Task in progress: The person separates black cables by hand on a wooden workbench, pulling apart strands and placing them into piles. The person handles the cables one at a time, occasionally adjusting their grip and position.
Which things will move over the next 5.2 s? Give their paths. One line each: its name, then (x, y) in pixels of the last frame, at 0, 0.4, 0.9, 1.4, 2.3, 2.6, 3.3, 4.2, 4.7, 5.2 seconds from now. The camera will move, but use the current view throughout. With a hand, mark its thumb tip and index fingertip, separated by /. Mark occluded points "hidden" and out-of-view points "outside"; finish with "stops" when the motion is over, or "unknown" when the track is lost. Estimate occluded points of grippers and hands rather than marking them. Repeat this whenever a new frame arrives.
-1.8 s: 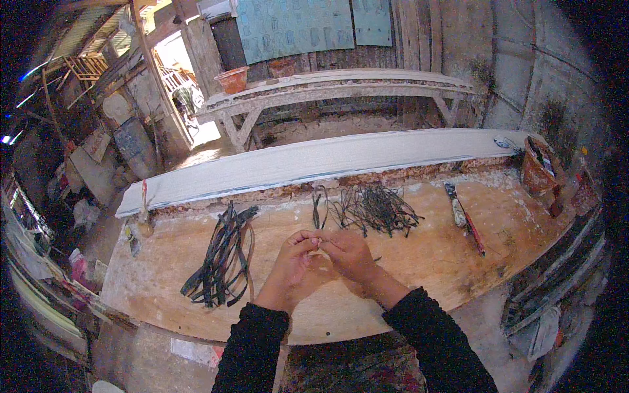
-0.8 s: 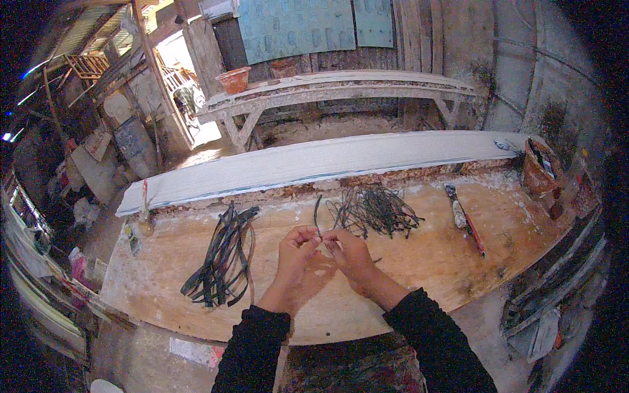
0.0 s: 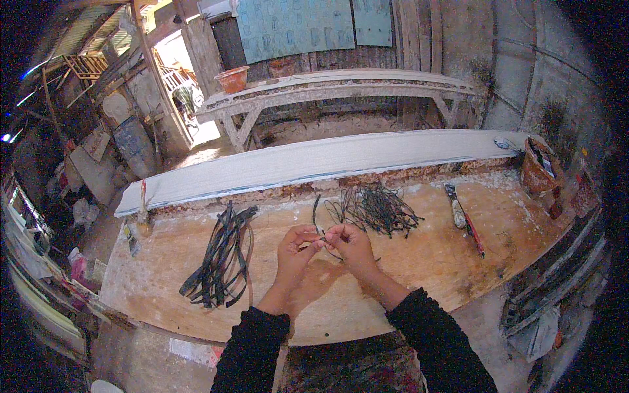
black cable strip with tied end: (322, 239) (322, 237) (322, 239) (323, 242) (324, 250) (323, 252) (324, 250) (322, 250) (313, 246) (333, 232)
left hand: (321, 243)/(312, 228) (319, 241)/(311, 223) (319, 245)/(318, 232) (320, 239)/(318, 234) (323, 242)/(322, 238) (318, 242)/(317, 238) (312, 235)/(309, 232) (316, 241)/(317, 242) (309, 237)/(309, 237) (332, 250)/(334, 237)
right hand: (327, 237)/(327, 237) (325, 241)/(324, 236) (325, 243)/(325, 238) (325, 240)/(323, 240) (330, 238)/(328, 236) (324, 242)/(325, 242) (324, 244)/(324, 244) (321, 245)/(320, 250) (317, 256)/(317, 255) (325, 242)/(329, 241)

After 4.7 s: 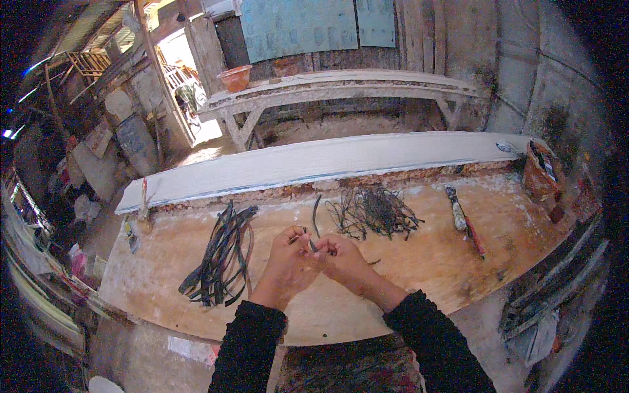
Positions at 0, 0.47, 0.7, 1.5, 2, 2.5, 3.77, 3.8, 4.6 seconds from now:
black cable strip with tied end: (313, 246) (334, 232) (338, 231) (333, 234) (313, 232) (315, 245) (337, 246) (342, 248) (325, 231)
left hand: (309, 237)/(309, 236) (332, 250)/(334, 237) (329, 248)/(329, 238) (328, 245)/(328, 240) (308, 238)/(310, 234) (310, 241)/(313, 237) (334, 261)/(334, 260) (338, 266)/(338, 264) (307, 237)/(304, 234)
right hand: (317, 256)/(317, 255) (325, 242)/(329, 241) (327, 239)/(329, 236) (327, 239)/(329, 236) (338, 228)/(332, 222) (332, 245)/(324, 245) (340, 238)/(343, 226) (341, 236)/(344, 225) (340, 229)/(341, 229)

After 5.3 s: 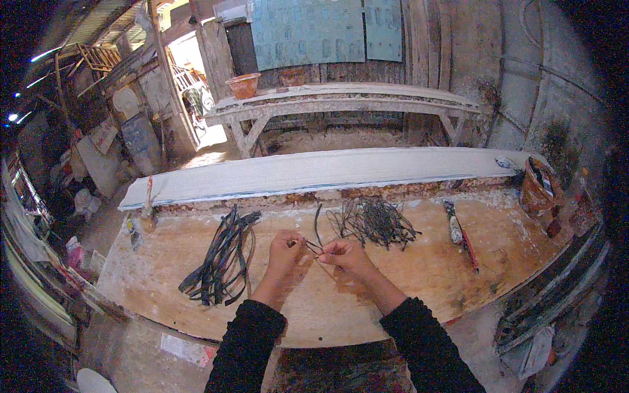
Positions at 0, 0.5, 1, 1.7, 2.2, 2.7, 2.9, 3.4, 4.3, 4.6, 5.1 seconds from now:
black cable strip with tied end: (313, 248) (323, 243) (337, 247) (308, 245) (312, 249) (343, 254) (338, 254) (307, 243) (336, 246) (350, 254) (324, 237)
left hand: (305, 242)/(299, 239) (314, 247)/(313, 245) (326, 259)/(328, 259) (296, 235)/(290, 241) (305, 242)/(302, 243) (333, 276)/(329, 275) (333, 274)/(328, 271) (297, 237)/(290, 240) (326, 252)/(324, 251) (347, 274)/(344, 273) (303, 238)/(299, 239)
right hand: (318, 258)/(320, 256) (331, 245)/(335, 245) (347, 232)/(345, 225) (322, 256)/(323, 257) (320, 268)/(323, 263) (340, 235)/(339, 230) (340, 231)/(337, 230) (324, 253)/(325, 255) (349, 235)/(350, 235) (348, 231)/(348, 229) (344, 237)/(347, 236)

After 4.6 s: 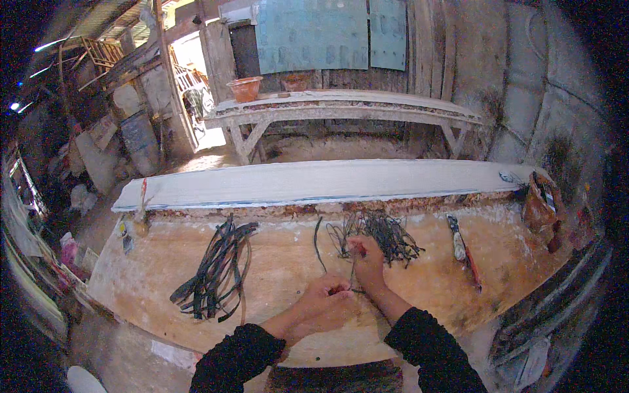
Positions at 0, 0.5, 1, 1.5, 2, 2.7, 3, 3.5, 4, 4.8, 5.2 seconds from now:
black cable strip with tied end: (353, 270) (326, 251) (304, 271) (313, 274) (348, 274) (309, 262) (305, 270) (324, 267) (347, 270) (306, 271) (317, 269)
left hand: (349, 291)/(345, 289) (304, 250)/(300, 252) (301, 250)/(299, 251) (310, 257)/(310, 255) (345, 296)/(345, 297) (301, 250)/(299, 250) (302, 254)/(300, 254) (322, 263)/(320, 263) (342, 291)/(339, 291) (301, 252)/(299, 251) (310, 256)/(308, 255)
right hand: (352, 245)/(352, 244) (347, 252)/(350, 251) (312, 300)/(308, 292) (316, 295)/(317, 289) (351, 252)/(348, 247) (318, 287)/(319, 281) (313, 298)/(309, 291) (328, 280)/(333, 278) (349, 250)/(348, 245) (317, 292)/(314, 292) (318, 291)/(321, 287)

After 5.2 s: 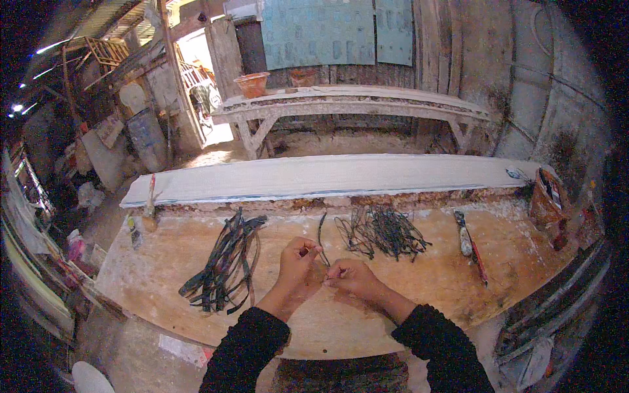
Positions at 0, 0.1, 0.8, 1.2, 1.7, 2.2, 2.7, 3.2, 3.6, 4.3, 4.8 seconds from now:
black cable strip with tied end: (324, 262) (325, 262) (359, 266) (344, 251) (319, 249) (319, 262) (345, 234) hidden hidden hidden hidden
flat black cable strip: (322, 251) (322, 251) (322, 251) (322, 251) (322, 251) (322, 251) (322, 251) (322, 251) (324, 273) (334, 259) (352, 237)
left hand: (318, 249)/(316, 248) (321, 253)/(319, 253) (361, 291)/(355, 291) (335, 260)/(333, 262) (300, 238)/(298, 242) (306, 239)/(306, 243) (305, 240)/(304, 238) (312, 248)/(312, 242) (318, 267)/(325, 258) (294, 246)/(293, 229) (326, 256)/(323, 253)
right hand: (326, 285)/(329, 280) (328, 276)/(333, 274) (351, 242)/(351, 239) (359, 241)/(361, 239) (338, 262)/(344, 262) (327, 284)/(334, 281) (354, 248)/(360, 247) (350, 264)/(354, 256) (335, 279)/(338, 278) (350, 266)/(354, 267) (407, 215)/(401, 208)

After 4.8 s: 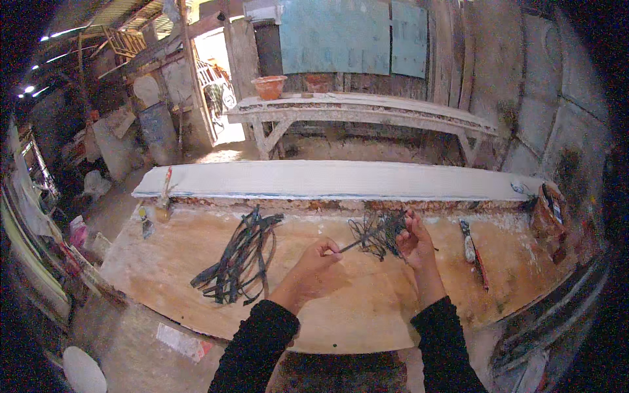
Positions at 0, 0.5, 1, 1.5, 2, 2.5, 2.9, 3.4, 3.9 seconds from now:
flat black cable strip: (369, 236) (356, 245) (357, 210) (341, 213) (347, 220) (353, 231) stops
right hand: (418, 220)/(413, 213) (386, 225)/(384, 219) (344, 251)/(346, 256) (338, 261)/(340, 257) (337, 266)/(339, 267) (337, 261)/(342, 265) (343, 253)/(344, 258) stops

